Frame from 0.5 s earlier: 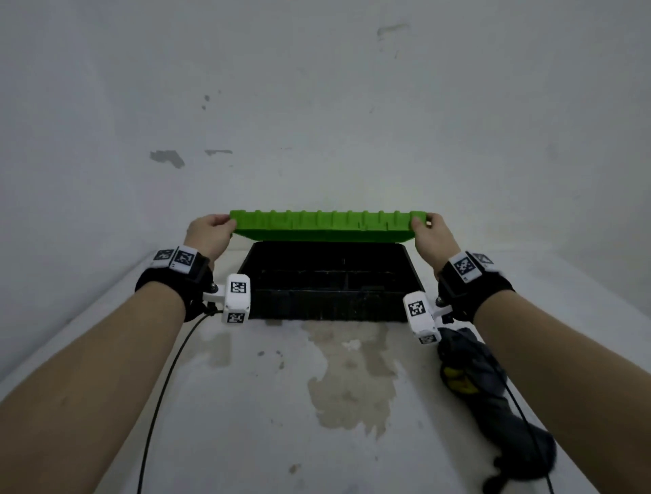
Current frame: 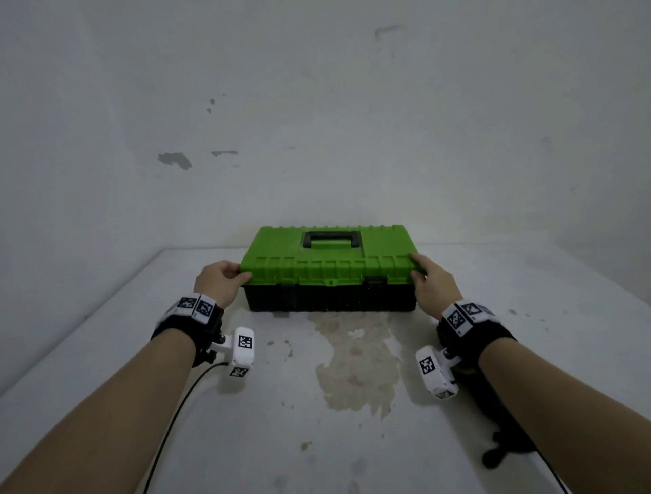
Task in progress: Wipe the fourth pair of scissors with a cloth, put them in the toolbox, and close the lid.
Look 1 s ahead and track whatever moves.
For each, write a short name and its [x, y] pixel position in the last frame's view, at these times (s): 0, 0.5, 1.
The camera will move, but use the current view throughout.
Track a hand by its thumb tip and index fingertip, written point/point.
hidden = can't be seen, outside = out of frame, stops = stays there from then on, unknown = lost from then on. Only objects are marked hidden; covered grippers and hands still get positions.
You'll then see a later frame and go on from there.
left hand: [249, 275]/[241, 271] [257, 272]/[248, 269] [256, 274]/[230, 249]

